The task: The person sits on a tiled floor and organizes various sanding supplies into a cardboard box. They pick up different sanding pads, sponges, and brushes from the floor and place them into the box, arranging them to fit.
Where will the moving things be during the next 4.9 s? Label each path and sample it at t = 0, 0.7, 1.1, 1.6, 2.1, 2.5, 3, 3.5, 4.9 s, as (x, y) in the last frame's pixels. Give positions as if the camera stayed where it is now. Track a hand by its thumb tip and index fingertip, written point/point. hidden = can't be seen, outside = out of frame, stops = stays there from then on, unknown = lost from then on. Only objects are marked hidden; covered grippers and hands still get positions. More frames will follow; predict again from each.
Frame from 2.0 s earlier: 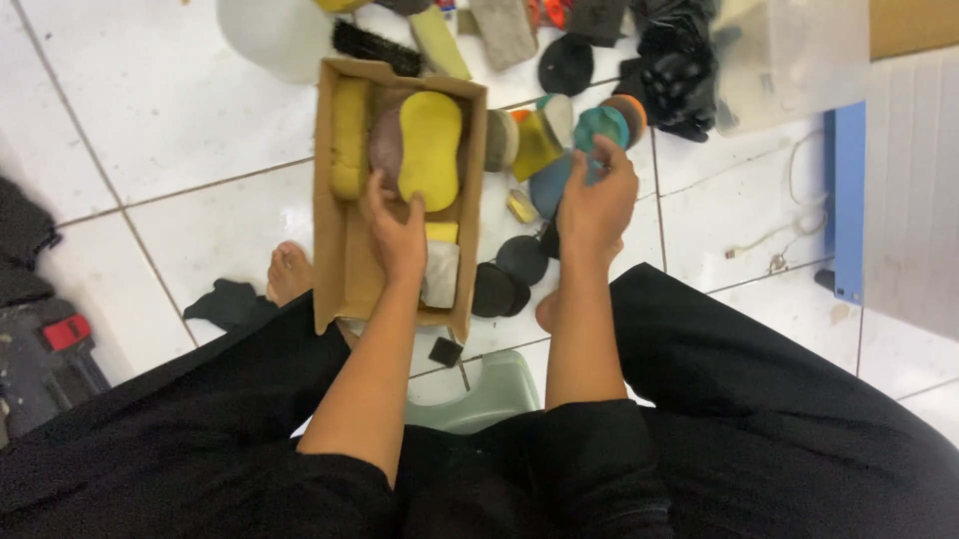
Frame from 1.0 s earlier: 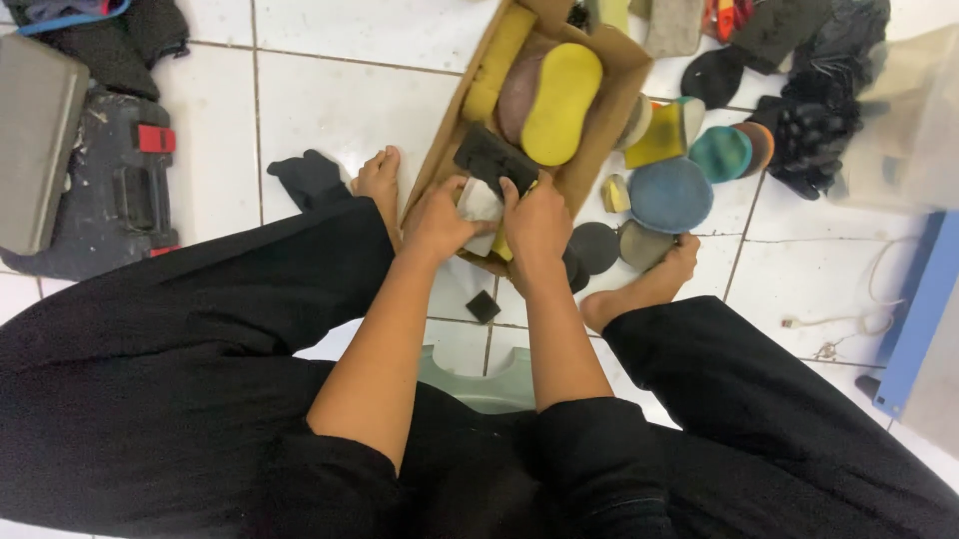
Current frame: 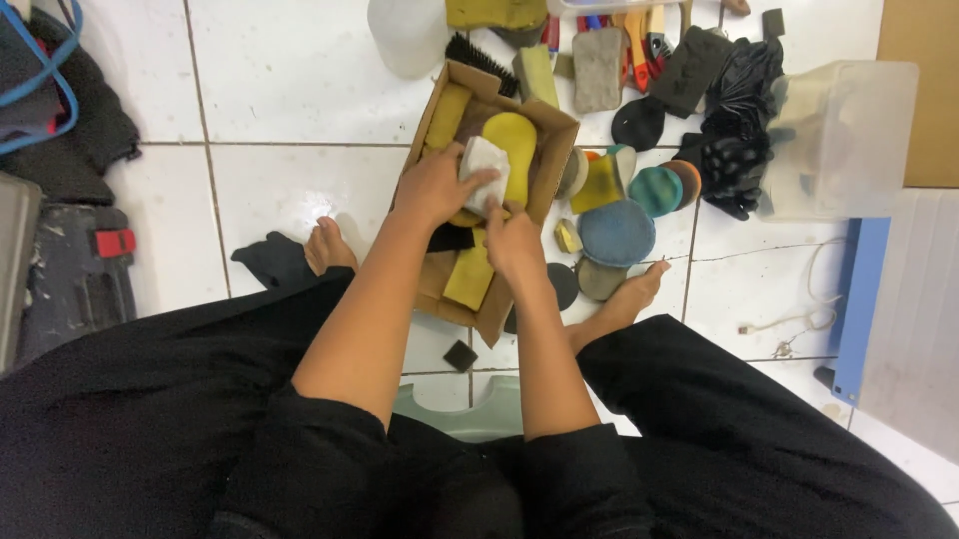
black rectangular sponge: (450, 238) (450, 238) (450, 238) (450, 238) (450, 238) (392, 269) (424, 303) (428, 289) (428, 289)
white rectangular sponge: (482, 172) (474, 146) (487, 152) (487, 152) (485, 150) (483, 149) (445, 156) (449, 177) (570, 253)
yellow peanut-shaped sponge: (511, 153) (491, 169) (508, 174) (482, 202) (485, 199) (468, 186) (445, 212) (466, 163) (568, 231)
round yellow-brown pad: (469, 217) (458, 241) (463, 225) (539, 162) (520, 137) (511, 128) (470, 175) (438, 213) (561, 291)
left hand: (498, 167)/(464, 151) (432, 241)/(425, 222) (468, 201)/(464, 196) (516, 142)/(510, 126) (479, 221)/(467, 182) (463, 256)/(450, 235) (444, 290)/(429, 268) (450, 229)/(420, 209) (539, 283)/(539, 287)
right hand: (494, 197)/(505, 208) (477, 170)/(499, 174) (491, 243)/(508, 184) (491, 242)/(507, 199) (486, 170)/(531, 142) (479, 194)/(547, 137) (480, 221)/(484, 190) (494, 194)/(514, 180) (620, 244)/(611, 225)

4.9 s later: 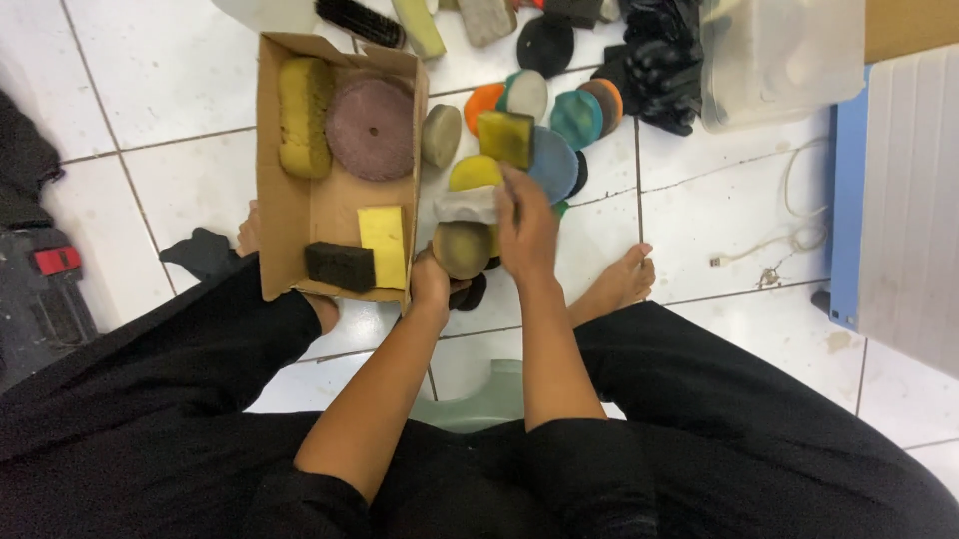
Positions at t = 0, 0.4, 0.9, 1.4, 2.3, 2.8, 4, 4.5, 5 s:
white rectangular sponge: (468, 205) (464, 211) (464, 211) (464, 211) (464, 211) (464, 211) (464, 211) (415, 167) (353, 205)
yellow peanut-shaped sponge: (475, 183) (483, 203) (483, 203) (483, 203) (483, 203) (483, 203) (479, 202) (443, 145) (362, 164)
teal and orange foam pad stack: (581, 115) (579, 110) (568, 71) (332, 130) (415, 108) (417, 95) stops
black round pads: (468, 293) (468, 293) (465, 324) (433, 312) stops
left hand: (439, 242)/(454, 246) (422, 228)/(437, 241) (462, 349)/(469, 336) (288, 164)/(297, 166) (388, 96)/(390, 85) (382, 81)/(380, 65) (369, 133)/(388, 150) (397, 150)/(397, 145) (327, 182)/(319, 190)
right hand: (502, 185)/(499, 166) (559, 119)/(620, 83) (553, 70)/(631, 55) (307, 127)/(359, 96) (377, 145)/(432, 121) (379, 156)/(437, 144) (463, 214)/(500, 184) (412, 133)/(455, 114) (344, 156)/(384, 114)

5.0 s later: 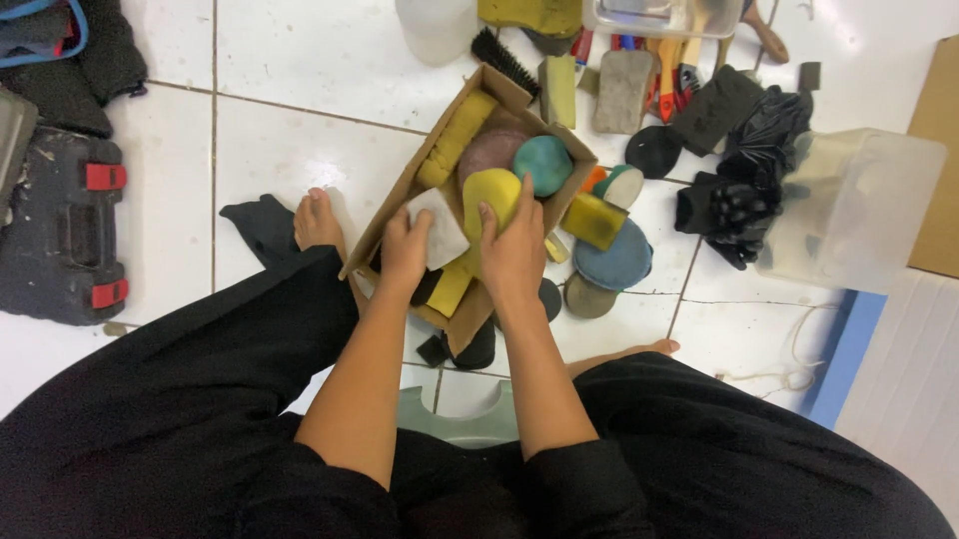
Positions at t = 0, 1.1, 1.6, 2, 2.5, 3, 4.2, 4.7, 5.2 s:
white rectangular sponge: (437, 228) (428, 191) (427, 211) (437, 232) (448, 238) (467, 205) (463, 205) (449, 207) (438, 201)
yellow peanut-shaped sponge: (489, 210) (480, 141) (490, 193) (468, 218) (477, 224) (548, 218) (505, 213) (477, 202) (461, 209)
blue round pad: (614, 256) (614, 256) (614, 256) (614, 256) (614, 256) (614, 256) (642, 241) (516, 212) (525, 187)
left hand: (439, 208)/(413, 204) (427, 200)/(412, 182) (431, 208)/(413, 194) (445, 253)/(429, 219) (451, 265)/(443, 231) (489, 236)/(463, 204) (477, 231)/(455, 202) (447, 213)/(435, 197) (468, 227)/(434, 193)
right hand: (486, 203)/(530, 176) (484, 122)/(521, 100) (502, 184)/(537, 158) (475, 214)/(499, 178) (485, 217)/(515, 178) (579, 217)/(617, 194) (622, 254)/(668, 226) (517, 232)/(516, 195) (522, 210)/(532, 168)

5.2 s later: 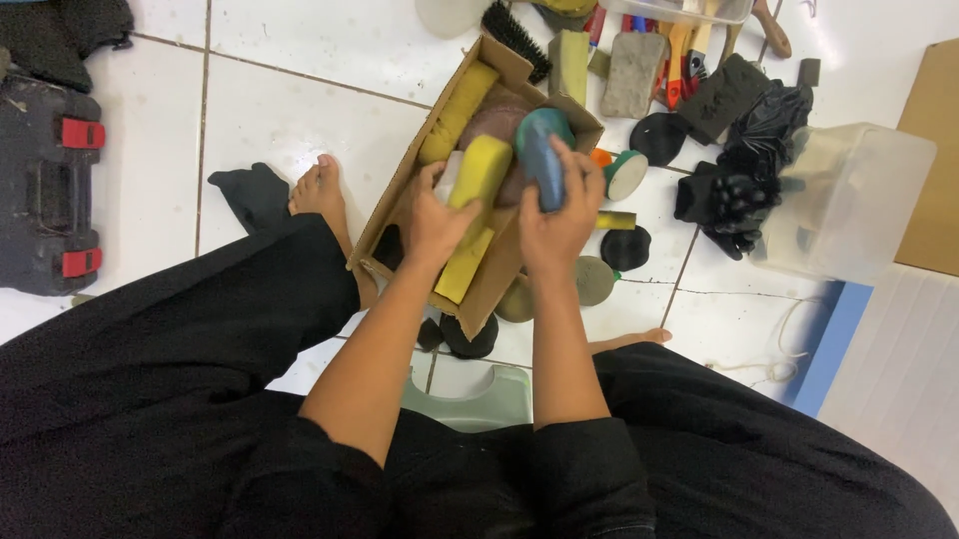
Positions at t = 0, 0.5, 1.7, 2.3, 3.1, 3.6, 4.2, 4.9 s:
white rectangular sponge: (448, 177) (452, 213) (460, 202) hidden hidden hidden hidden (444, 203)
yellow peanut-shaped sponge: (477, 183) (454, 248) (455, 244) (455, 244) (455, 244) (455, 244) (455, 244) (432, 218)
teal and orange foam pad stack: (542, 129) (542, 129) (448, 138) (457, 202) (475, 199) (504, 194) (515, 209) (576, 262)
blue round pad: (544, 162) (478, 217) (510, 193) (516, 139) (522, 146) stops
left hand: (479, 204)/(444, 168) (441, 243)/(436, 222) (443, 164)/(423, 152) (447, 200)/(434, 197) (475, 200)/(459, 181) (515, 177)/(506, 155) (499, 205)/(491, 180) (459, 238)/(416, 188)
right hand: (539, 186)/(556, 140) (490, 245)/(479, 204) (522, 210)/(533, 173) (494, 181)/(494, 128) (477, 196)/(500, 175) (500, 233)/(556, 194) (526, 231)/(556, 199) (582, 266)/(610, 259)

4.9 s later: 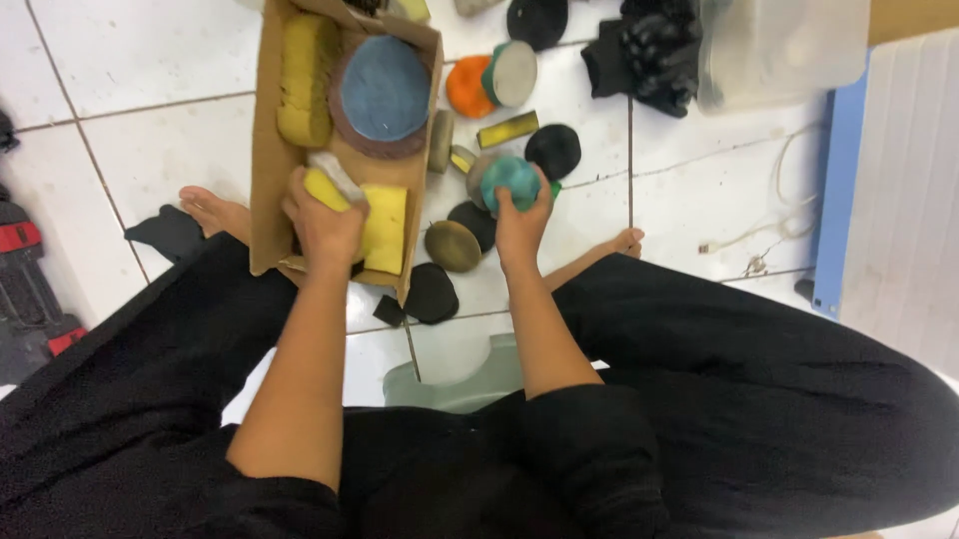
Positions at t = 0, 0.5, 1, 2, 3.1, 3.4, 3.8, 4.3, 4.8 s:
black rectangular sponge: (303, 248) (303, 248) (303, 248) (326, 225) (397, 170) (448, 178) (468, 189) (441, 201) (422, 186)
white rectangular sponge: (337, 175) (352, 170) (374, 163) (361, 197) (443, 155) (478, 171) (495, 180) (453, 176) (407, 173)
yellow peanut-shaped sponge: (328, 195) (441, 166) (494, 181) (458, 205) stops
teal and orange foam pad stack: (508, 184) (510, 171) (514, 169) (521, 166) stops
yellow rectangular sponge: (384, 228) (384, 228) (384, 228) (384, 228) (384, 228) (384, 228) (390, 222) (418, 232) (383, 215)
left hand: (363, 204)/(301, 170) (437, 194)/(428, 94) (443, 161)/(446, 151) (321, 242)/(313, 219) (402, 145)/(404, 165) (461, 167)/(442, 145) (386, 241)/(364, 212) (412, 250)/(391, 246) (386, 226)/(368, 218)
right hand: (500, 187)/(536, 168) (521, 159)/(528, 135) (499, 156)/(532, 143) (402, 189)/(370, 175) (449, 163)/(465, 130) (453, 183)/(498, 144) (467, 194)/(513, 156) (427, 207)/(469, 156) (402, 191)/(413, 143)

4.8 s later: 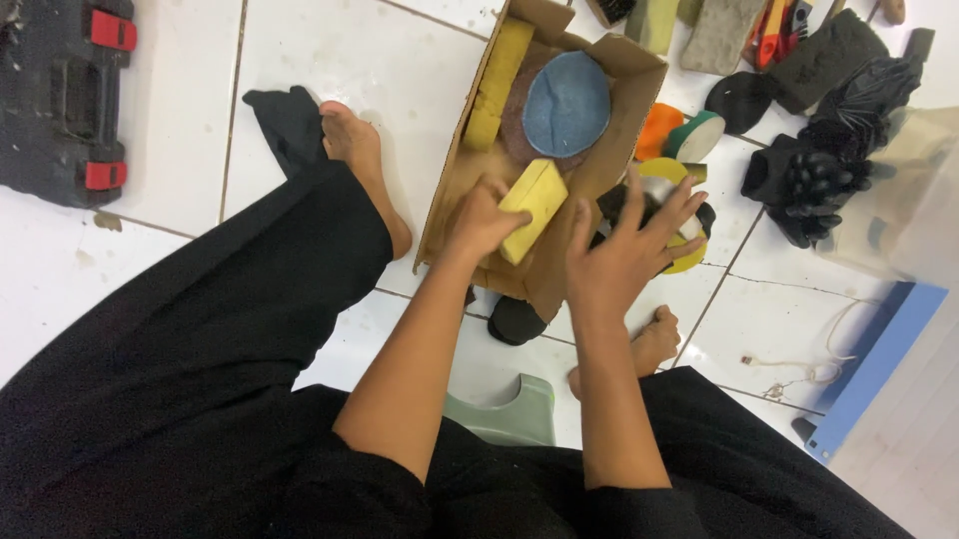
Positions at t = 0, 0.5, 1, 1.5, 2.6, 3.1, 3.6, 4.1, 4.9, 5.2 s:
black rectangular sponge: (611, 207) (611, 207) (611, 207) (627, 269) (583, 266) (591, 274) (597, 275) (609, 317) stops
yellow rectangular sponge: (532, 208) (552, 209) (498, 244) (466, 243) stops
black round pads: (517, 319) (517, 319) (517, 319) (517, 319) hidden (514, 308) (573, 336) (570, 261) (507, 205) (491, 208)
left hand: (532, 220)/(508, 202) (554, 204)/(541, 176) (481, 220)/(482, 215) (500, 236)/(496, 216) (591, 351)/(595, 341) (500, 332)/(536, 307) (564, 358)/(592, 328) (562, 282)/(586, 230) (462, 187)/(479, 167) (456, 164)/(458, 158)
right hand: (584, 201)/(632, 166) (540, 243)/(583, 164) (559, 244)/(576, 193) (664, 230)/(672, 213) (633, 287)/(623, 278) (637, 296)/(620, 296) (634, 309)/(627, 309) (607, 298)/(613, 270) (536, 225)/(565, 207) (497, 219)/(525, 215)

